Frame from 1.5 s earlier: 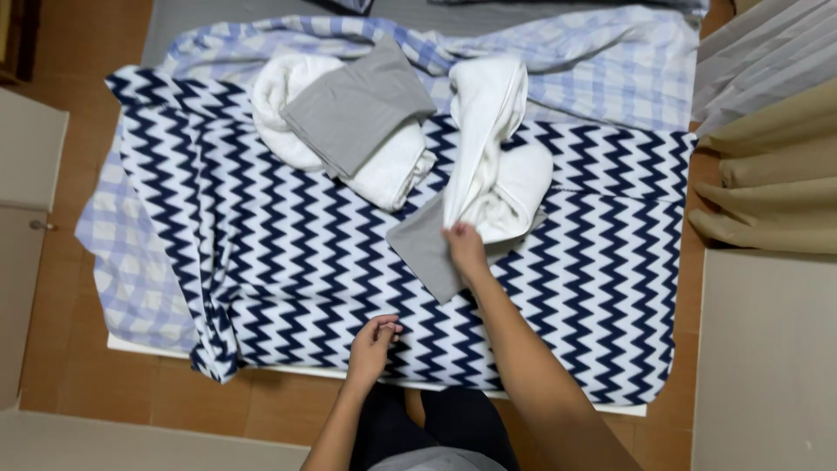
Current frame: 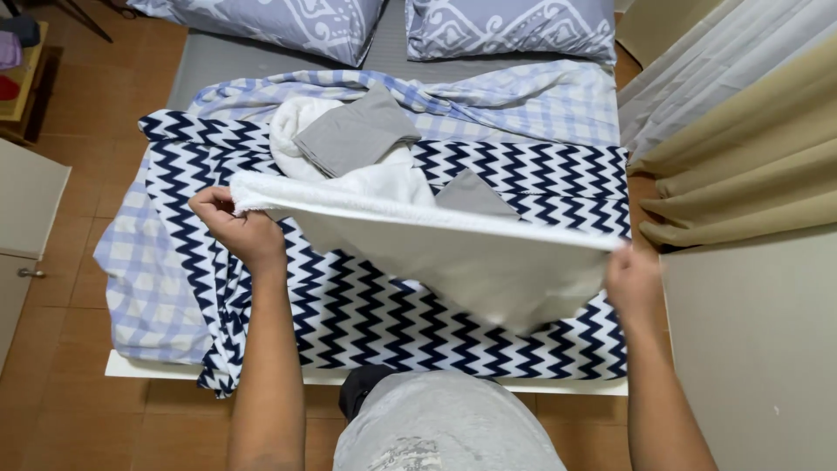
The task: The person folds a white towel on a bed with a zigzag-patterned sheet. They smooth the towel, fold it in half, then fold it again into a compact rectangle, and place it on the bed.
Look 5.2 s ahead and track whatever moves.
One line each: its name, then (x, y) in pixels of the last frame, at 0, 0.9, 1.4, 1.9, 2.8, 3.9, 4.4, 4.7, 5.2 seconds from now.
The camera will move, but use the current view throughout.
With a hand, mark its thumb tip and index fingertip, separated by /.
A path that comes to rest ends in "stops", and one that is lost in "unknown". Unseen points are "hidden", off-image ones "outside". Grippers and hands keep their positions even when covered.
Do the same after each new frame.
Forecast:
white towel with a black tag: (432, 249) (455, 266) (443, 306) (458, 245) (419, 256) (475, 167) (416, 275) (393, 272) (391, 269)
left hand: (251, 187)/(236, 198) (319, 220)/(311, 211) (324, 378)/(323, 372) (302, 227)/(291, 234) (328, 228)/(351, 211) (296, 245)/(282, 217) (411, 342)/(392, 314) (495, 310)/(499, 271) (475, 340)/(494, 311)
right hand: (615, 253)/(613, 264) (603, 239)/(595, 234) (551, 389)/(547, 374) (629, 252)/(638, 242) (575, 255)/(567, 251) (633, 268)/(636, 235) (533, 329)/(530, 305) (510, 308)/(517, 279) (518, 272)/(525, 275)

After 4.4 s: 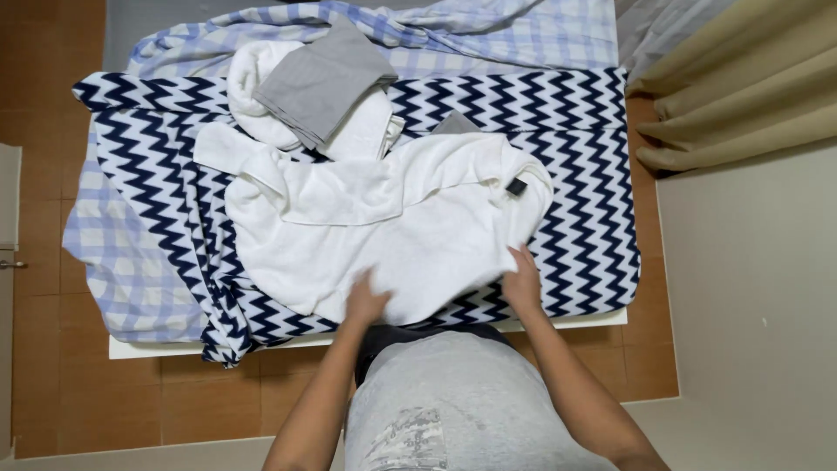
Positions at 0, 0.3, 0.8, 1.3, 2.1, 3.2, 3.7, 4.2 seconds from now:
white towel with a black tag: (386, 229) (355, 231) (354, 227) (402, 227) (368, 224) (362, 220) (350, 229) (332, 208)
left hand: (390, 298)/(367, 271) (470, 259)/(472, 217) (452, 292)/(469, 259) (450, 296)/(444, 280) (490, 297)/(484, 247) (412, 221)/(423, 225) (322, 292)/(318, 306) (334, 261)/(343, 259)
right hand: (512, 272)/(508, 248) (485, 256)/(492, 224) (494, 215)/(503, 217) (613, 170)/(595, 148) (475, 271)/(466, 268) (465, 312)/(470, 313) (440, 252)/(436, 239) (370, 276)/(376, 265)

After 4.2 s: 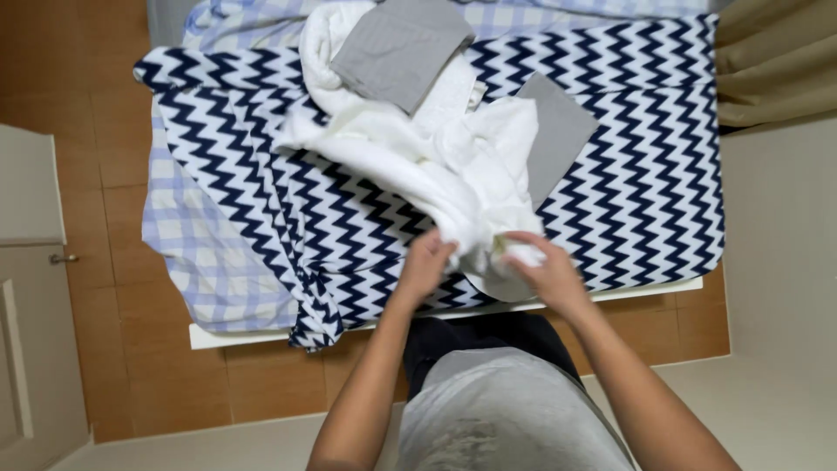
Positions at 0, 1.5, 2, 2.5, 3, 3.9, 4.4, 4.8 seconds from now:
white towel with a black tag: (445, 177) (480, 220) (504, 197) (483, 209) (488, 207) (492, 209) (489, 204) (494, 177)
left hand: (441, 234)/(447, 230) (445, 262)/(437, 250) (414, 226)/(385, 207) (520, 219)/(519, 205) (530, 234)/(522, 213) (533, 236)/(531, 239) (535, 235)/(526, 242) (518, 185)/(514, 204)
right hand: (512, 251)/(509, 237) (600, 224)/(600, 218) (671, 182)/(671, 167) (538, 224)/(533, 197) (540, 226)/(528, 208) (541, 230)/(548, 204) (541, 227)/(543, 198) (522, 225)/(544, 193)

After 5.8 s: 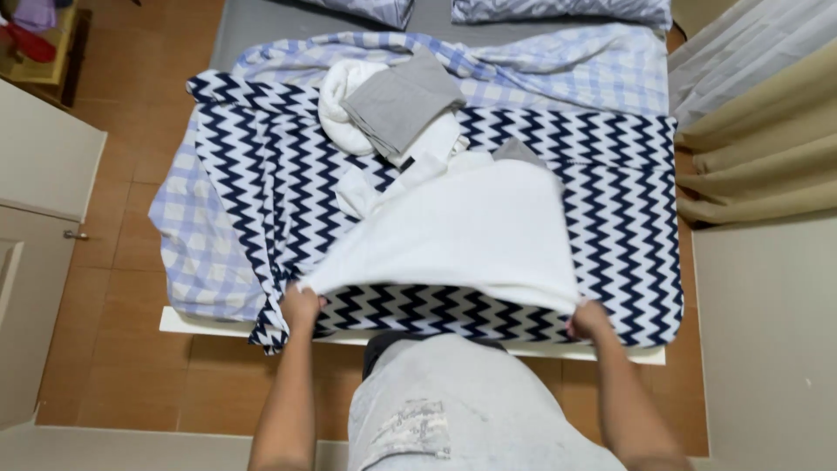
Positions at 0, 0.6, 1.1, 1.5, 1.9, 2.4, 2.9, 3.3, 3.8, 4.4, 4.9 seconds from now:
white towel with a black tag: (451, 233) (450, 145) (445, 98) (425, 210) (435, 140) (424, 127) (423, 201) (438, 130) (429, 229) (426, 219) (436, 213)
left hand: (306, 294)/(296, 290) (215, 110)/(234, 100) (215, 194)/(223, 180) (307, 320)/(308, 318) (235, 149)/(240, 150) (254, 257)/(262, 247) (300, 289)/(297, 284) (213, 194)/(196, 176) (306, 331)/(301, 325) (296, 312)/(291, 311) (405, 275)/(400, 275)
right hand: (573, 305)/(566, 313) (764, 104)/(754, 94) (690, 182)/(685, 169) (549, 311)/(543, 297) (673, 127)/(671, 117) (641, 223)/(641, 214) (569, 264)/(565, 260) (680, 174)/(676, 160) (576, 316)/(568, 309) (594, 292)/(587, 287) (428, 299)/(425, 266)

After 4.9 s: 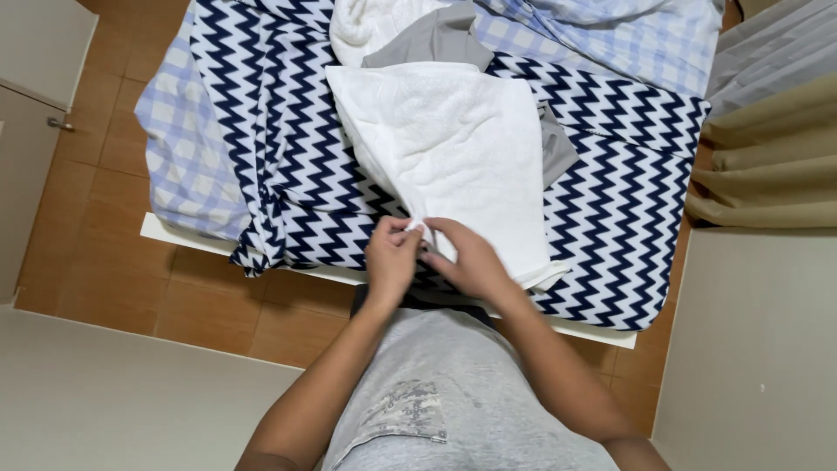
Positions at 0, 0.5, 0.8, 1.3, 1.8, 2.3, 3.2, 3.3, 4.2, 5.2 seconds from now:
white towel with a black tag: (458, 164) (466, 159) (478, 170) (483, 180) (477, 182) (494, 193) (484, 181) (487, 177) (506, 194) (490, 234)
left hand: (413, 224)/(408, 224) (449, 234)/(450, 212) (486, 246)/(482, 236) (421, 204)/(418, 220) (437, 232)/(428, 245) (438, 186)/(439, 197) (372, 166)/(387, 167) (375, 175)/(387, 180) (392, 172)/(412, 174) (323, 188)/(336, 190)
right hand: (434, 253)/(436, 218) (468, 238)/(460, 233) (490, 242)/(487, 238) (486, 283)/(490, 280) (485, 301)/(490, 291) (475, 323)/(474, 322) (614, 292)/(604, 293) (631, 285)/(619, 282) (643, 310)/(621, 320) (654, 364)/(663, 358)

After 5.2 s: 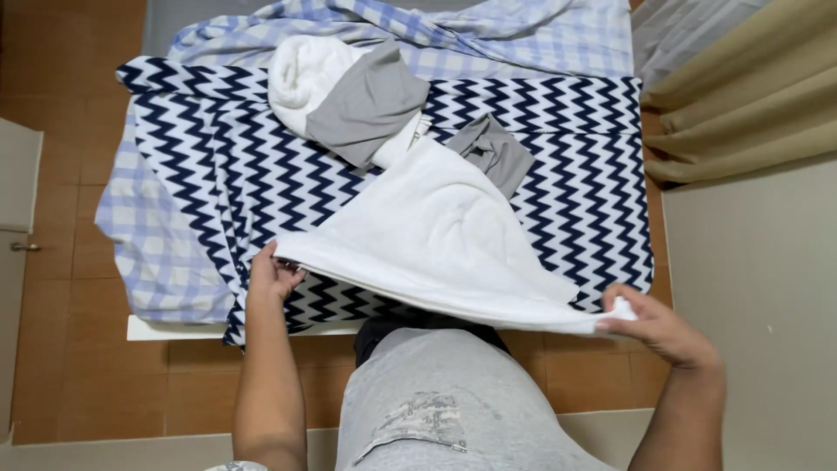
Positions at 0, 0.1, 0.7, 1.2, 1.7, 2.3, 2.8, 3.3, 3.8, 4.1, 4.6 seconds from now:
white towel with a black tag: (432, 242) (439, 237) (467, 232) (498, 221) (482, 236) (477, 227) (446, 223) (421, 235) (449, 253) (490, 92) (447, 189)
left hand: (271, 237)/(286, 236) (272, 227)/(287, 226) (325, 154)/(336, 163) (472, 204)/(459, 228) (456, 194)/(440, 218) (420, 190)/(431, 183) (337, 164)/(337, 161) (274, 245)/(279, 256) (301, 222)/(308, 234) (115, 18)/(148, 34) (317, 296)/(324, 307)
right hand: (601, 325)/(609, 317) (630, 313)/(639, 306) (669, 297)/(679, 299) (460, 254)/(472, 227) (451, 226)/(457, 220) (440, 247)/(450, 250) (493, 242)/(520, 243) (597, 309)/(624, 304) (610, 238)/(613, 238) outside (611, 272)/(609, 258)

